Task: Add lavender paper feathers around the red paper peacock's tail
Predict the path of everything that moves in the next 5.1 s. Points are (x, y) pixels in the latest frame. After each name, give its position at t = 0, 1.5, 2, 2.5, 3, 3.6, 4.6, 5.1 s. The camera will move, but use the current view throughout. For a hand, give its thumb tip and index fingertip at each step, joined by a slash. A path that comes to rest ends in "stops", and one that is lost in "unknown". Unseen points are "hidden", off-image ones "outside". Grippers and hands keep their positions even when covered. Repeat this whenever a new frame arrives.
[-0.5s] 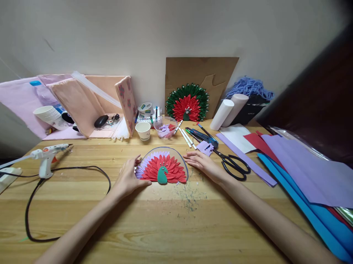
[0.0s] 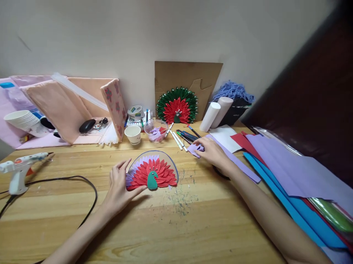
black-handled scissors: (220, 171) (219, 160) (217, 160) (219, 167) (219, 165) (206, 176) stops
small lavender paper piece: (195, 149) (191, 148) (189, 153) (199, 157) (192, 154) (187, 149) (190, 150) (189, 148)
left hand: (143, 185)/(131, 161) (187, 152)/(184, 151) (187, 158)/(188, 158) (196, 161)/(191, 161) (192, 158)/(188, 162) (188, 150)/(184, 153) (190, 153)/(187, 152) (187, 150)/(183, 153)
right hand: (193, 151)/(192, 148) (220, 167)/(222, 161) (206, 156)/(203, 163) (195, 165)/(202, 167) (205, 159)/(200, 167) (209, 169)/(185, 182) (210, 176)/(189, 184) (201, 179)/(191, 184)

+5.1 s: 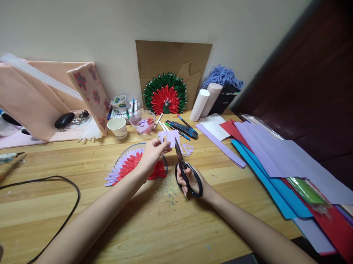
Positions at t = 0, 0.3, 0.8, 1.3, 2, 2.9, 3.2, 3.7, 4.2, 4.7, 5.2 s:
left hand: (173, 141)/(169, 144) (176, 143)/(172, 147) (176, 143)/(173, 147) (173, 142)/(171, 148) (174, 142)/(172, 147) (171, 137)/(169, 141) (171, 138)/(170, 144) (178, 143)/(173, 148) (176, 142)/(174, 147) (177, 146)/(174, 150) (178, 147)/(175, 150)
right hand: (187, 169)/(179, 174) (195, 169)/(178, 174) (185, 167)/(178, 172) (193, 169)/(178, 175) (189, 169)/(179, 173) (186, 174)/(179, 174) (185, 173)/(179, 175) (190, 172)/(177, 177) (188, 173)/(178, 175) (186, 173)/(179, 174) (190, 171)/(178, 175)

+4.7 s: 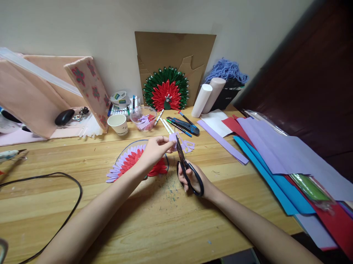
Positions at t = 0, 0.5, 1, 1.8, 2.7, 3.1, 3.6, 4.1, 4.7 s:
black-handled scissors: (186, 167) (187, 167) (191, 162) (186, 168) (187, 167) (187, 166) (187, 166) (197, 153) (182, 144)
small lavender paper piece: (173, 139) (174, 139) (174, 138) (172, 138) (173, 143) (173, 143) (172, 143) (173, 143) (152, 143)
left hand: (179, 143)/(176, 146) (179, 143)/(176, 146) (176, 139)/(174, 144) (172, 140)/(169, 140) (173, 145)/(174, 148) (172, 142)/(171, 148) (172, 140)/(172, 144) (173, 144)/(172, 145) (153, 147)/(153, 138)
right hand: (188, 170)/(180, 171) (191, 168)/(180, 172) (195, 163)/(184, 167) (199, 166)/(179, 175) (196, 168)/(180, 173) (193, 169)/(182, 171) (190, 169)/(184, 170) (190, 155)/(193, 160) (164, 142)/(158, 137)

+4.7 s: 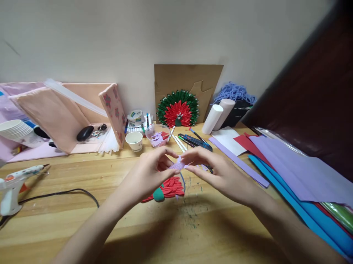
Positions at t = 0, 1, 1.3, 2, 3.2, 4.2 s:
small lavender paper piece: (178, 165) (162, 161) (162, 160) (166, 162) (168, 157) (166, 161)
left hand: (180, 170)/(178, 160) (158, 162)/(163, 156) (158, 162)/(165, 157) (159, 164)/(167, 158) (163, 163)/(171, 156) (168, 161)/(169, 162)
right hand: (191, 165)/(184, 160) (169, 162)/(162, 158) (169, 161)/(163, 158) (171, 161)/(168, 156) (172, 157)/(170, 153) (171, 159)/(169, 161)

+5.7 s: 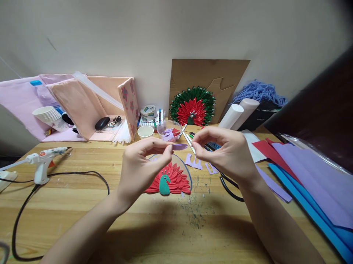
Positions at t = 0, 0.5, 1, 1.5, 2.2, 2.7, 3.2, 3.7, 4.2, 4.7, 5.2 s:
left hand: (174, 150)/(175, 149) (175, 150)/(179, 142) (173, 154)/(182, 146) (176, 156)/(182, 153) (176, 157)/(182, 154) (172, 154)/(177, 154) (178, 156)/(180, 153) (177, 153)/(180, 153) (176, 151)/(178, 156) (177, 156)/(182, 155) (176, 148)/(175, 152)
right hand: (193, 146)/(193, 147) (186, 150)/(182, 147) (187, 150)/(180, 146) (188, 151)/(185, 153) (187, 153)/(185, 154) (188, 153)/(185, 153) (189, 150)/(187, 150) (183, 154)/(179, 156) (186, 157)/(177, 156) (186, 154)/(185, 153) (192, 149)/(187, 146)

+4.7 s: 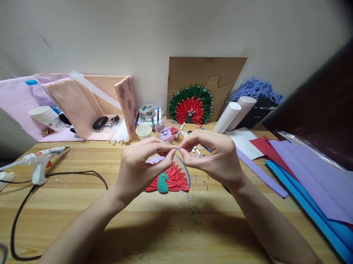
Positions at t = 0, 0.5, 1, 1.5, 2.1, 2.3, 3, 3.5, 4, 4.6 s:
small lavender paper piece: (177, 148) (176, 146) (175, 148) (176, 152) (178, 148) (177, 152) (178, 147) (179, 148) (184, 143) (184, 141)
left hand: (173, 154)/(179, 152) (173, 146)/(172, 150) (174, 148)/(176, 154) (173, 156)/(176, 157) (169, 155)/(169, 157) (172, 158)/(172, 162) (175, 154)/(181, 149) (179, 153)/(179, 156) (180, 150)/(180, 155) (180, 150)/(179, 151)
right hand: (182, 151)/(181, 150) (188, 147)/(184, 143) (181, 152)/(176, 152) (182, 155)/(181, 156) (191, 146)/(189, 142) (182, 155)/(180, 154) (184, 147)/(182, 147) (183, 146)/(180, 143) (184, 145)/(182, 136) (184, 143)/(189, 144)

